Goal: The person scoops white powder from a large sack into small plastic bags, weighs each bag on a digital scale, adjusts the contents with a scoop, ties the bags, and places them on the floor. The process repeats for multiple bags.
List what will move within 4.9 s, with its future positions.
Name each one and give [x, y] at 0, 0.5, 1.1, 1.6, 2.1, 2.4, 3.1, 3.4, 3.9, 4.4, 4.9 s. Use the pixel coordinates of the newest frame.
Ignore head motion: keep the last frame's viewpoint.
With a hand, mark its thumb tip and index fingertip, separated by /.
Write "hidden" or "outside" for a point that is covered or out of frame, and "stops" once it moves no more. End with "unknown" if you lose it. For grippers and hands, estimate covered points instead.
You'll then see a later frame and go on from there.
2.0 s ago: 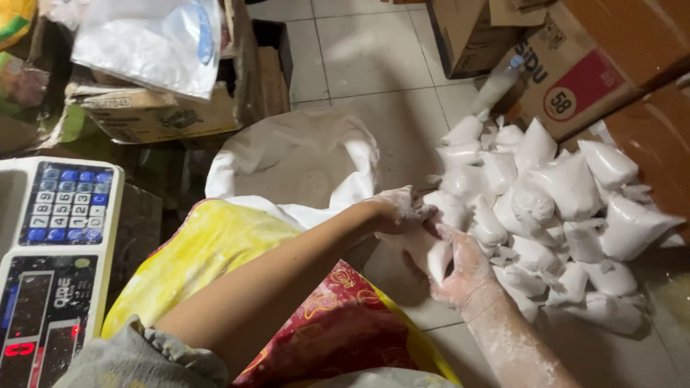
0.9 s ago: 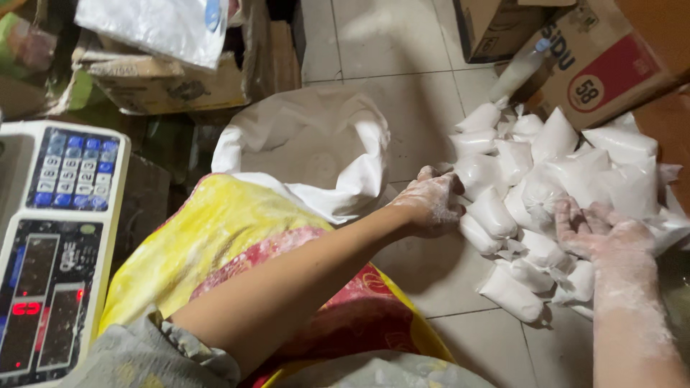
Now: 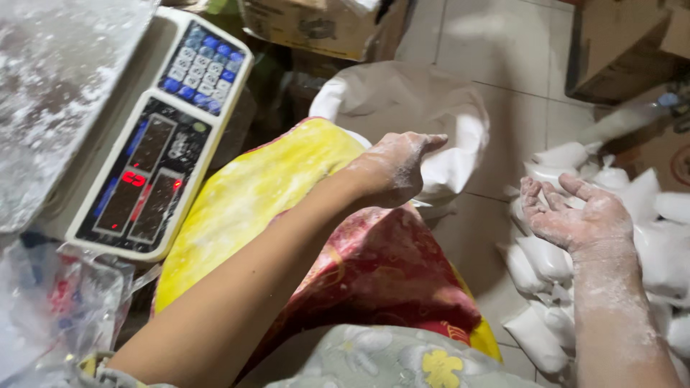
clear small plastic bag: hidden hidden hidden hidden [33, 271] [62, 275] [41, 286] [51, 272] [38, 217] [18, 203] outside
left hand: [408, 173]/[445, 135] [293, 186]/[301, 136] [83, 235]/outside [32, 280]/outside outside/[8, 277] outside outside/[1, 307] outside [72, 257]/[35, 234] outside [7, 249]/outside
right hand: [566, 181]/[543, 184] [458, 93]/[448, 98] [227, 146]/[219, 142] [51, 260]/[38, 255] [34, 303]/[59, 281] [68, 285]/[81, 269] [67, 258]/[77, 243] [102, 251]/[109, 212] [66, 193]/[97, 181] [18, 125]/[56, 129] outside

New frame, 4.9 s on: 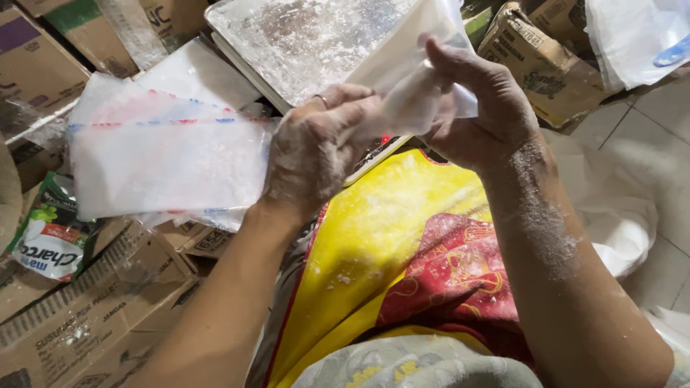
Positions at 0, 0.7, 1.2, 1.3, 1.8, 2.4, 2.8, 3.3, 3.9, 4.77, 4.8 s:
clear small plastic bag: [404, 81] [427, 86] [469, 90] [499, 101] [575, 146] [523, 185] [552, 198] [587, 189] [579, 185] [601, 193] [601, 193]
left hand: [380, 124]/[372, 95] [139, 117]/[119, 122] [383, 127]/[342, 127] [400, 137]/[382, 141] [446, 152]/[445, 147] [528, 166]/[507, 166] [580, 171]/[560, 179] [622, 173]/[608, 181] [551, 164]/[568, 168] [621, 180]/[576, 159] [616, 185]/[575, 156]
right hand: [444, 44]/[428, 45] [505, 44]/[492, 46] [576, 63]/[561, 64] [622, 66]/[595, 63] outside [548, 197]/[549, 167] [565, 194]/[589, 177] [623, 184]/[624, 172] [635, 200]/[618, 189] [678, 197]/[675, 199] [676, 198]/[673, 198]

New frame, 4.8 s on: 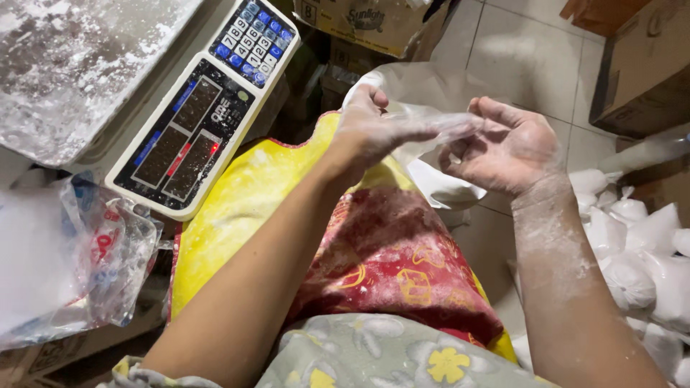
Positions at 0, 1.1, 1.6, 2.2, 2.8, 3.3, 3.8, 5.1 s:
clear small plastic bag: [420, 129] [381, 92] [384, 80] [381, 85] [382, 86] [381, 87] [382, 87] [376, 81]
left hand: [424, 120]/[385, 102] [375, 69]/[366, 57] [367, 80]/[372, 48] [362, 92]/[367, 61] [363, 94]/[369, 64] [361, 95]/[367, 66] [363, 97]/[368, 67] [360, 89]/[360, 55]
right hand: [482, 109]/[478, 111] [450, 138]/[450, 138] [399, 180]/[409, 180] [409, 167]/[419, 153] [417, 159]/[455, 137] [362, 166]/[386, 142] [367, 172]/[382, 155] [419, 161]/[420, 163]

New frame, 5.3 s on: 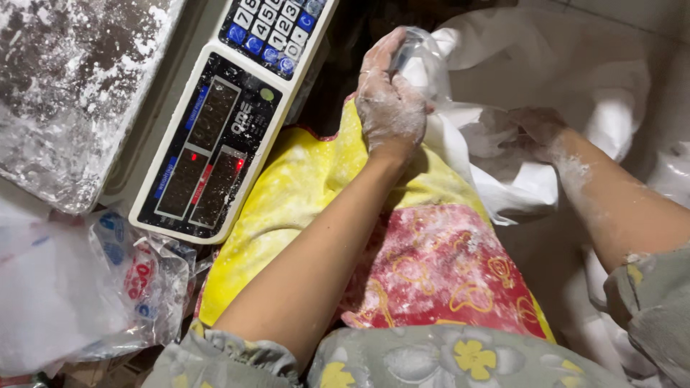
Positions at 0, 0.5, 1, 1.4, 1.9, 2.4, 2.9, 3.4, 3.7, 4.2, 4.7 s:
clear small plastic bag: [425, 67] [435, 77] [439, 105] [457, 85] [466, 91] [503, 99] [533, 95] [548, 92] [546, 93] [552, 86] [563, 82]
translucent plastic scoop: [496, 135] [520, 96] [548, 90] [584, 69] [625, 52] [674, 5] outside outside outside outside outside
left hand: [397, 85]/[401, 34] [400, 82]/[407, 37] [408, 110]/[434, 86] [441, 74]/[454, 55] [482, 54]/[475, 64] [554, 45]/[570, 25] [584, 24]/outside [576, 50]/outside [571, 65]/outside [570, 45]/outside [574, 44]/outside
right hand: [507, 115]/[503, 117] [560, 90]/[563, 89] [602, 74]/[643, 63] [662, 68]/[653, 71] outside outside outside outside outside outside outside

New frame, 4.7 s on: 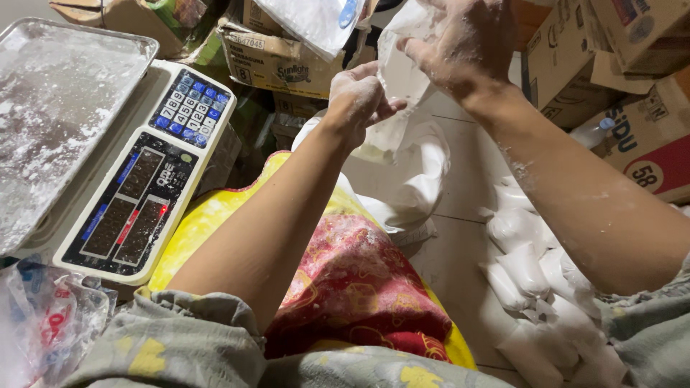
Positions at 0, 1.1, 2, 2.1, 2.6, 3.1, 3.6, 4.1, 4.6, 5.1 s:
clear small plastic bag: [388, 124] [382, 119] [359, 137] [355, 136] [347, 137] [368, 154] [379, 139] [387, 138] [442, 133] [428, 134]
translucent plastic scoop: [410, 45] [414, 51] [431, 66] [434, 74] hidden hidden hidden hidden hidden hidden
left hand: [380, 101]/[392, 67] [383, 86]/[392, 41] [353, 112]/[357, 75] [347, 113]/[352, 77] [345, 112]/[348, 75] [357, 128]/[362, 104] [358, 104]/[358, 115] [366, 102]/[365, 99] [367, 92]/[362, 101] [378, 93]/[374, 106]
right hand: [405, 44]/[433, 13] [412, 23]/[422, 30] [457, 38]/[466, 35] [462, 52]/[474, 42] [394, 113]/[399, 113] [385, 122]/[385, 120] [398, 108]/[398, 87] [429, 102]/[420, 80] [470, 95]/[467, 73] [465, 104]/[465, 81]

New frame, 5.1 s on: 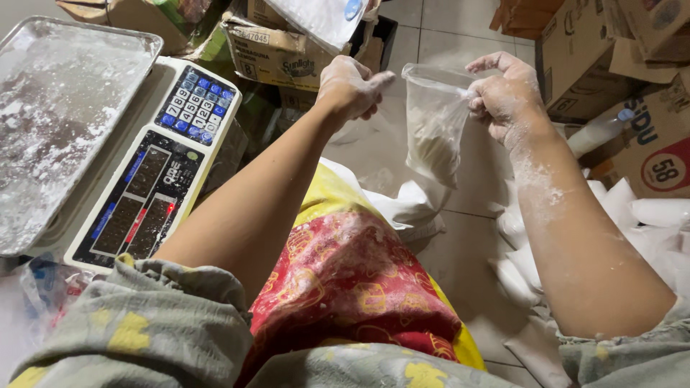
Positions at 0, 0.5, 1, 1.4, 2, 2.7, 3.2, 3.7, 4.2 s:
clear small plastic bag: [434, 124] [437, 121] [397, 105] [303, 75] [33, 13] outside outside outside [6, 104]
left hand: [383, 82]/[379, 95] [383, 85]/[385, 88] [365, 28]/[358, 56] outside/[242, 35] outside outside outside outside outside
right hand: [472, 93]/[472, 69] [476, 88]/[474, 62] [436, 51]/[429, 19] outside outside outside outside outside outside/[20, 57]

